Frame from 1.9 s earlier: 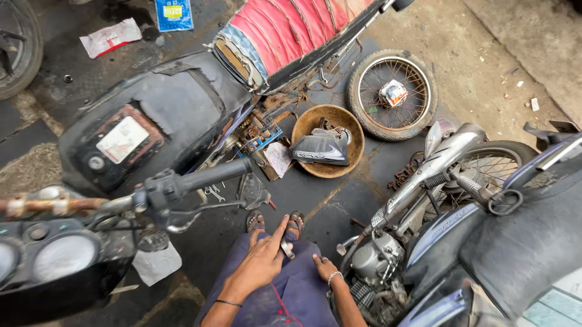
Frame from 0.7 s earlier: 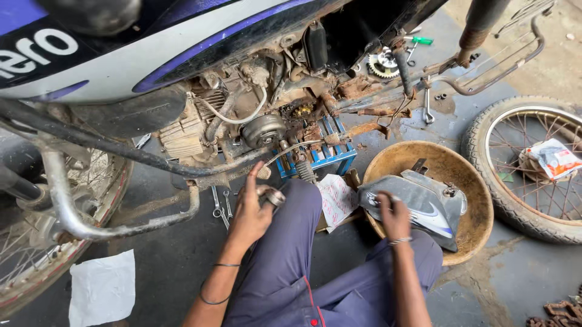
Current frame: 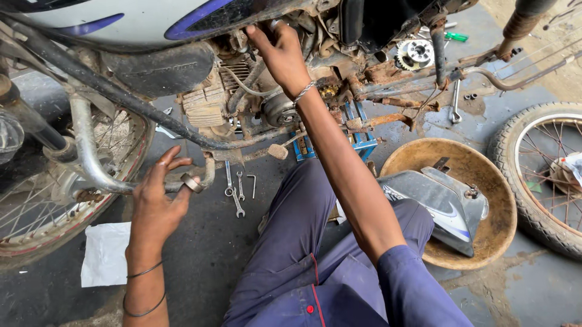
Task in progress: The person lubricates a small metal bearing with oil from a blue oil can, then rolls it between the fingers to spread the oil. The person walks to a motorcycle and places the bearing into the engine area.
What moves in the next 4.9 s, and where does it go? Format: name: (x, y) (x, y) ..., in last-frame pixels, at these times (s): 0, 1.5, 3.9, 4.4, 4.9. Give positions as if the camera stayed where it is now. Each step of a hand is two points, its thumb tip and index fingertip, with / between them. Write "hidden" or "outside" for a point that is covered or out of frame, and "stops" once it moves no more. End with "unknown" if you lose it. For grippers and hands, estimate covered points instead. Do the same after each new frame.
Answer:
small metal bearing: (192, 183) (170, 185) (232, 163) (275, 161) (297, 207)
left hand: (196, 182)/(178, 147) (174, 185)/(147, 150) (231, 159)/(231, 150) (274, 160)/(263, 126) (296, 199)/(286, 144)
right hand: (251, 25)/(255, 30) (273, 22)/(263, 33) (268, 68)/(278, 55) (284, 173)/(285, 149) (298, 200)/(293, 210)

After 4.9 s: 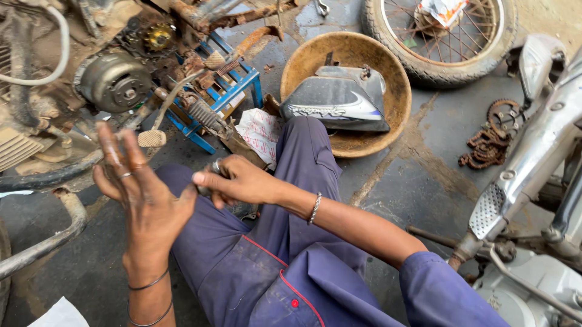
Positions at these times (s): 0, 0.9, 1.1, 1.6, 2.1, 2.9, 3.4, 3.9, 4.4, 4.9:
small metal bearing: (204, 188) (197, 214) (186, 228) (164, 256) (124, 238) hidden hidden hidden hidden hidden
thin metal rod tool: hidden (66, 168) (66, 168) (66, 168) (66, 168) (74, 165) (79, 163) (107, 172) (113, 174) (115, 189)
left hand: (195, 181)/(121, 129) (203, 215)/(132, 198) (213, 220)/(152, 198) (162, 253)/(127, 249) (125, 237)/(82, 239) (101, 166)/(64, 163) (103, 158)/(73, 157) (118, 185)/(96, 187) (120, 197)/(104, 201) (113, 214)/(101, 219)
right hand: (197, 181)/(204, 192) (194, 234)/(188, 219) (205, 241)/(196, 231) (119, 236)/(118, 212) (21, 238)/(41, 231) (42, 245)/(38, 236) unknown

